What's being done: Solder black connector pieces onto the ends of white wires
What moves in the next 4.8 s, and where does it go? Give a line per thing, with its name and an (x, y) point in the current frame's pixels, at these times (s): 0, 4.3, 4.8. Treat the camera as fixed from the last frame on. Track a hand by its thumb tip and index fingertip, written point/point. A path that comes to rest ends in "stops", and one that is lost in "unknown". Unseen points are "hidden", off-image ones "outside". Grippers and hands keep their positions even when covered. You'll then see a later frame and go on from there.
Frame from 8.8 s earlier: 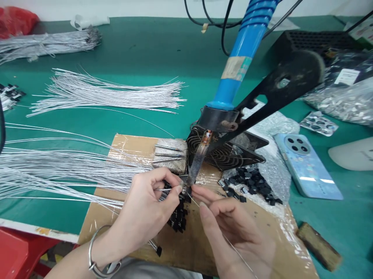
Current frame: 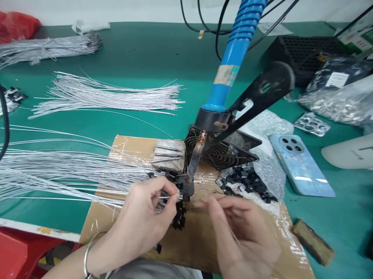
pair of white wires: hidden (145, 107) (124, 131)
left hand: (174, 196)/(175, 203) (155, 104)/(155, 100) (128, 130)/(125, 141)

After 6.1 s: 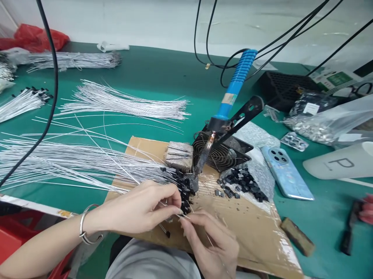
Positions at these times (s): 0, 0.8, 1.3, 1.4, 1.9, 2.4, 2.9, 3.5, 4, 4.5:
thin silver solder wire: (210, 241) (217, 229) (222, 240) (223, 239) (223, 232) (223, 232) (226, 229) (229, 238) (226, 233) (246, 234)
pair of white wires: (164, 205) (170, 206) (174, 204) (174, 203) (183, 206) (191, 206) (186, 208) (181, 204) (178, 207) (147, 172)
left hand: (179, 209)/(175, 213) (183, 212)/(178, 221) (190, 213)/(181, 220) (191, 212)/(182, 219) (181, 198)/(182, 205) (179, 212)/(184, 206) (184, 203)/(184, 213) (178, 202)/(178, 213) (181, 201)/(170, 212) (68, 112)/(59, 121)
right hand: (185, 219)/(183, 226) (193, 216)/(192, 218) (193, 219)/(193, 222) (193, 217)/(193, 220) (199, 214)/(196, 224) (197, 213)/(196, 222) (202, 214)/(201, 223) (207, 211)/(195, 221) (204, 213)/(204, 231) (215, 217)/(217, 232)

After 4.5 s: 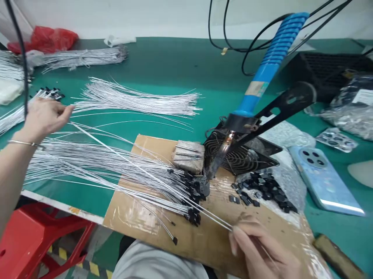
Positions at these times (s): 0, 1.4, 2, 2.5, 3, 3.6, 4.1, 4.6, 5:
thin silver solder wire: (267, 253) (235, 240) (242, 225) (242, 232) (241, 239) (237, 236) (237, 232) (237, 231) (241, 231)
pair of white wires: (153, 174) (200, 219) (184, 213) (182, 202) (183, 201) (183, 204) stops
left hand: (74, 111)/(66, 120) (191, 223)/(208, 216) (191, 214)/(191, 224) (192, 201)/(191, 211) (196, 201)/(193, 212) (195, 203)/(192, 214) stops
right hand: (228, 228)/(230, 244) (207, 219)/(207, 227) (245, 217)/(215, 208) (231, 217)/(214, 191) (204, 209)/(200, 203) (204, 209)/(200, 207) (207, 211)/(201, 214) (206, 207)/(201, 211) (207, 207)/(200, 209)

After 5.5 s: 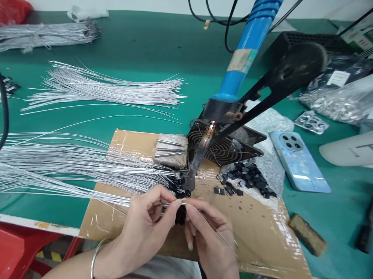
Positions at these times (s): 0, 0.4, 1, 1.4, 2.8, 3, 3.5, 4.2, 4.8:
thin silver solder wire: (219, 233) (219, 234) (220, 234) (222, 233) (253, 241) (251, 240) (254, 235) (232, 232) (229, 229)
small black connector piece: (221, 191) (221, 191) (221, 191) (221, 191) (220, 192) (220, 191) (213, 201) (190, 206) (189, 206)
left hand: (176, 200)/(175, 212) (176, 203)/(179, 215) (176, 207)/(180, 217) (176, 208)/(180, 216) (177, 201)/(179, 210) (176, 203)/(180, 211) (177, 202)/(179, 211) (180, 203)/(185, 213) (181, 202)/(184, 215)
right hand: (189, 209)/(185, 204) (188, 210)/(184, 207) (189, 208)/(185, 209) (191, 209)/(185, 211) (224, 197)/(223, 193) (224, 194)/(222, 193) (214, 201)/(215, 199) (194, 202)/(192, 203) (191, 201)/(190, 203)

